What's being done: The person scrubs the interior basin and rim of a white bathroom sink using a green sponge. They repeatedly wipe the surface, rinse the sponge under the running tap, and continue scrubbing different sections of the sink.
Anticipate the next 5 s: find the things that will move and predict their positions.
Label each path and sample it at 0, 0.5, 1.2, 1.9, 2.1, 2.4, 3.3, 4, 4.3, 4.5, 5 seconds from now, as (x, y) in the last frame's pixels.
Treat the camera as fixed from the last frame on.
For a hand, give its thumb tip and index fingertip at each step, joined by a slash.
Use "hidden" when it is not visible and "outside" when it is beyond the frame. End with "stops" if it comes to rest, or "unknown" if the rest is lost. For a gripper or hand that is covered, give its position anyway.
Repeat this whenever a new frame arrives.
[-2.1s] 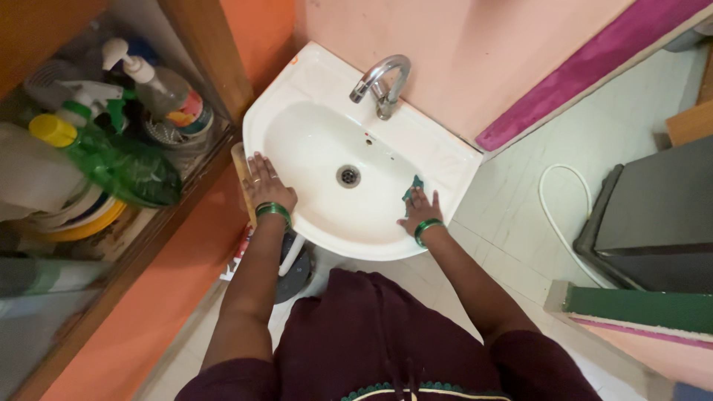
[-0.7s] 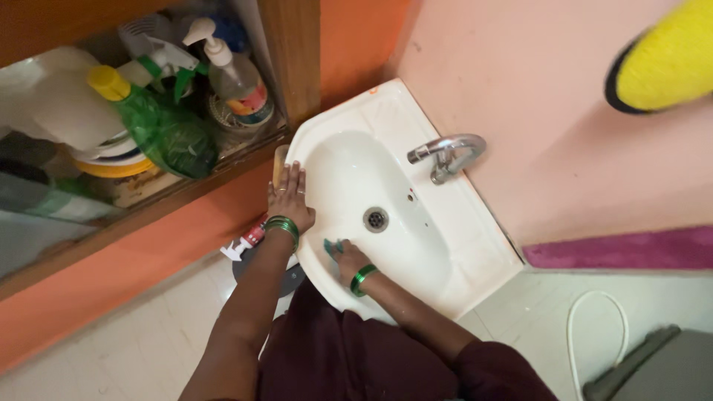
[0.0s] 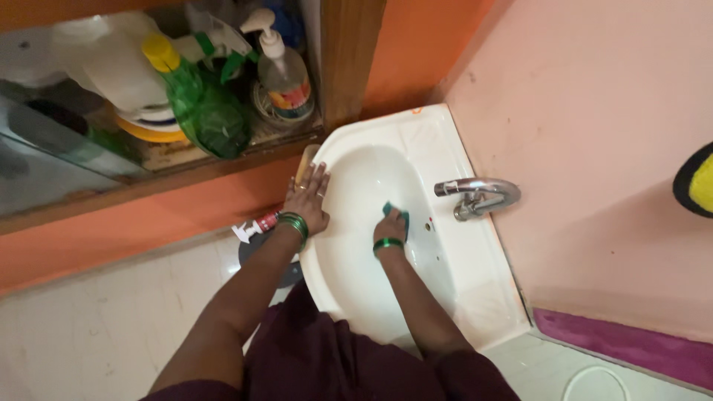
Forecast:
green scrub sponge: (396, 215) (384, 203) (371, 171) (338, 165) (359, 151) (395, 130) (382, 129) (426, 202) (414, 162) (403, 148) (384, 204)
right hand: (383, 225)/(390, 220) (371, 204)/(377, 197) (376, 200)/(369, 172) (349, 192)/(332, 165) (353, 182)/(344, 149) (388, 142)/(389, 124) (391, 141)/(392, 118) (411, 200)/(443, 194) (400, 166)/(429, 141) (392, 153)/(411, 122) (323, 178)/(328, 149)

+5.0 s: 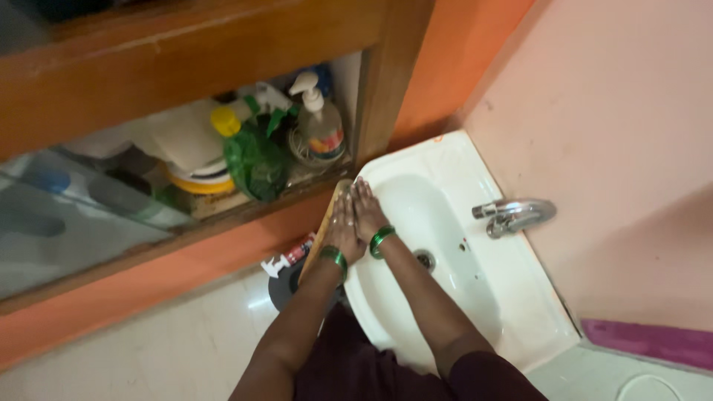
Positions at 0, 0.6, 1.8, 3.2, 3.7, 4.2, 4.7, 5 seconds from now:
green scrub sponge: (413, 232) (397, 300) (519, 323) (507, 316) (511, 334) (534, 323) hidden hidden
left hand: (363, 238)/(347, 197) (386, 306)/(382, 265) (387, 325)/(382, 317) (410, 323)/(404, 308) (409, 322)/(402, 309) (406, 325)/(401, 312) (411, 325)/(405, 311) (413, 327)/(405, 314)
right hand: (352, 211)/(354, 183) (385, 311)/(396, 286) (506, 322)/(541, 328) (484, 318)/(520, 320) (504, 315)/(500, 309) (510, 306)/(535, 314) (510, 339)/(492, 313) (553, 320)/(535, 295)

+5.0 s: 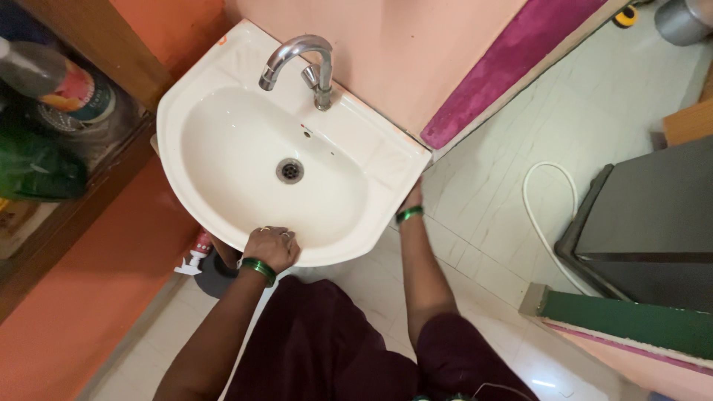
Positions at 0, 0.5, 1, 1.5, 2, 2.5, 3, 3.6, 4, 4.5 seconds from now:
green scrub sponge: hidden hidden hidden hidden (402, 179) (400, 169) (364, 214) (323, 257) (182, 205) (159, 179)
left hand: (294, 243)/(289, 238) (294, 237)/(289, 232) (292, 240)/(287, 235) (293, 242)/(288, 238) (292, 245)/(286, 245) (293, 250)/(286, 247) (291, 252)/(287, 248) (199, 229)/(191, 209) (174, 212)/(164, 193) (186, 226)/(166, 202)
right hand: (424, 169)/(403, 157) (403, 193)/(382, 186) (396, 203)/(376, 195) (402, 185)/(385, 177) (398, 198)/(403, 181) (400, 184)/(401, 174) (364, 225)/(363, 220) (342, 270)/(331, 265) (205, 249)/(191, 210) (184, 223)/(164, 185)

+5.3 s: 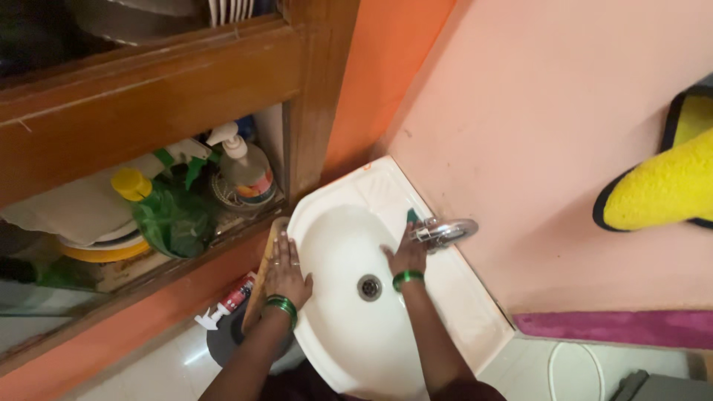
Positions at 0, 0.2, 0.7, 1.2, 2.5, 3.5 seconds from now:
green scrub sponge: (412, 217) (409, 201) (304, 204) (348, 173) (304, 208) (340, 309)
left hand: (310, 276)/(288, 239) (310, 272)/(290, 235) (306, 272)/(292, 234) (306, 274)/(290, 236) (307, 274)/(293, 236) (325, 271)/(293, 235)
right hand: (380, 245)/(415, 222) (370, 227)/(409, 206) (302, 245)/(308, 210) (324, 222)/(350, 180) (306, 246)/(311, 208) (344, 351)/(339, 310)

